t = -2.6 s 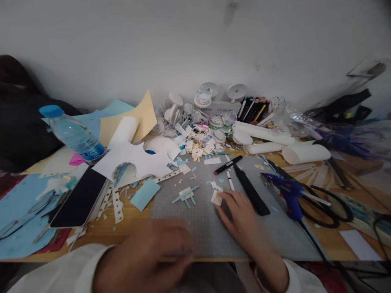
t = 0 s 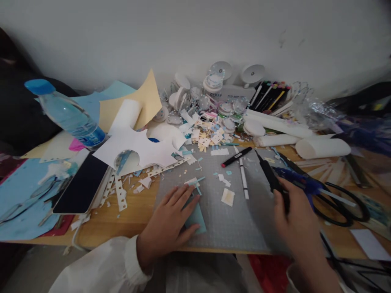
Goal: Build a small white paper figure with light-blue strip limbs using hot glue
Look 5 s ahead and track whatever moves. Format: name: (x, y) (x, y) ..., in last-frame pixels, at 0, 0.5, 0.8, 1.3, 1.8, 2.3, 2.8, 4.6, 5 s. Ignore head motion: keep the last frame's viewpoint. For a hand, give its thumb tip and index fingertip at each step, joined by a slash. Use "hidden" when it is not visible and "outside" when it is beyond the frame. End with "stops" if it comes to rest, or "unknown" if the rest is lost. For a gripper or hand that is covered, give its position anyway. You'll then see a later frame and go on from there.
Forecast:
light-blue paper rectangle: (196, 216) (195, 225) (197, 226) (195, 219) (193, 218) (197, 216) (196, 212) (196, 214) (194, 216)
black utility knife: (273, 181) (257, 237) (245, 231) (223, 226) (231, 222) (242, 235) (221, 227) hidden (266, 242)
left hand: (197, 226)/(202, 198) (188, 239)/(194, 220) (187, 231)/(193, 214) (189, 222)/(190, 205) (191, 238)/(196, 226) (201, 248)/(202, 230) (198, 240)/(201, 224) (196, 232)/(197, 213) (194, 229)/(196, 214)
right hand: (274, 195)/(274, 179) (265, 257)/(260, 222) (254, 253)/(246, 219) (231, 246)/(222, 216) (238, 239)/(230, 211) (249, 253)/(238, 222) (234, 250)/(220, 220) unknown

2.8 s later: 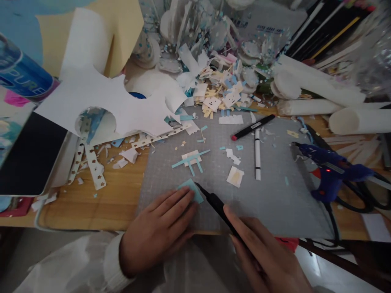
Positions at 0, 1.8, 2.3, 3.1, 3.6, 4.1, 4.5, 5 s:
light-blue paper rectangle: (192, 192) (192, 193) (189, 194) (191, 197) (149, 156) (122, 146) stops
black utility knife: (225, 216) hidden (282, 238) (278, 162) stops
white paper figure with blue limbs: (191, 159) (191, 159) (191, 159) (191, 159) (191, 159) (191, 158) (199, 173) (195, 169)
thin light-blue paper strip: hidden hidden (200, 188) hidden hidden (215, 144) (200, 165) (206, 163)
left hand: (194, 227)/(198, 207) (192, 219)/(193, 195) (189, 214)/(192, 196) (181, 215)/(196, 205) (137, 176)/(151, 161) (191, 165)/(190, 157) (200, 175)/(199, 167) (205, 175)/(206, 157)

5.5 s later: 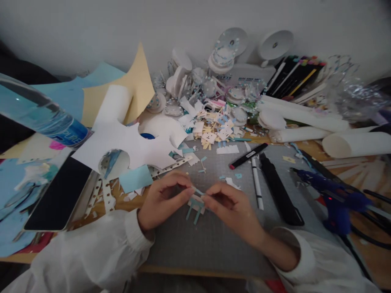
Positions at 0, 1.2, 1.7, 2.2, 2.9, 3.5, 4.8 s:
thin light-blue paper strip: (199, 192) (182, 186) (186, 171) (190, 175) (196, 184) (197, 185) (194, 178)
blue hot glue gun: (335, 198) (335, 198) (339, 194) (307, 190) (253, 182) (250, 182) (307, 170)
left hand: (195, 189)/(195, 191) (185, 175)/(183, 174) (187, 177)/(185, 173) (189, 180)/(188, 178) (194, 187)/(193, 184) (196, 189)/(195, 186) (191, 184)/(192, 177)

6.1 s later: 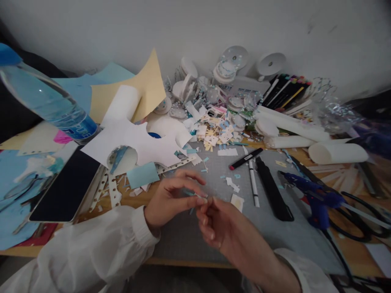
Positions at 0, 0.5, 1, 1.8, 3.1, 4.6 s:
thin light-blue paper strip: (203, 198) (200, 197) (224, 166) (220, 186) (225, 189) (223, 198)
left hand: (206, 201)/(205, 198) (205, 202)/(208, 194) (202, 203)/(199, 193) (211, 203)/(212, 193) (208, 202)/(208, 190) (208, 203)/(210, 198)
right hand: (212, 196)/(202, 211) (210, 193)/(209, 201) (230, 163)/(232, 169) (219, 182)/(223, 187) (212, 194)/(218, 193) (211, 201)/(214, 199)

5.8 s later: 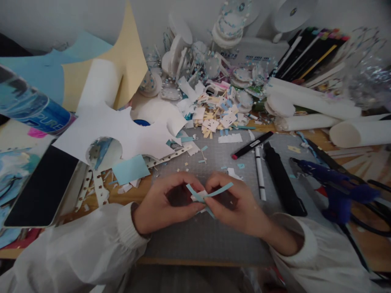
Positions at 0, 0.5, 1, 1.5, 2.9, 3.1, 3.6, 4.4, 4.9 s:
white paper figure with blue limbs: (200, 197) (200, 196) (202, 200) (204, 202) (204, 190) (207, 186) (205, 187) (203, 190) (204, 190)
thin light-blue paper strip: (220, 190) (219, 188) (216, 185) (214, 187) (189, 182) (190, 174) (186, 171) hidden hidden
left hand: (205, 206)/(202, 194) (205, 205)/(201, 194) (203, 204)/(203, 190) (205, 195)/(201, 197) (188, 170)/(194, 180) (182, 166)/(184, 168) (193, 176)/(187, 172) (197, 183)/(198, 182) (196, 185)/(197, 188)
right hand: (205, 198)/(208, 200) (207, 200)/(209, 200) (215, 183)/(218, 190) (213, 185)/(219, 193) (206, 192)/(210, 189) (209, 189)/(212, 187) (206, 191)/(209, 191) (203, 190)/(202, 187) (204, 191)/(203, 189)

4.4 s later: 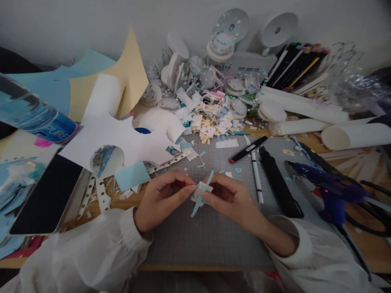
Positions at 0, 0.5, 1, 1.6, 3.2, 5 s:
white paper figure with blue limbs: (202, 194) (203, 194) (201, 196) (201, 199) (200, 195) (187, 203)
blue hot glue gun: (331, 189) (331, 189) (331, 189) (331, 189) (331, 189) (379, 138)
left hand: (196, 187)/(196, 186) (195, 189)/(196, 192) (198, 191)/(195, 189) (199, 192)/(195, 194) (198, 196)/(195, 186) (196, 203)/(200, 198)
right hand: (202, 194)/(200, 190) (202, 195)/(202, 193) (201, 197)/(199, 197) (198, 199)/(201, 201) (205, 192)/(209, 194) (307, 150)/(339, 161)

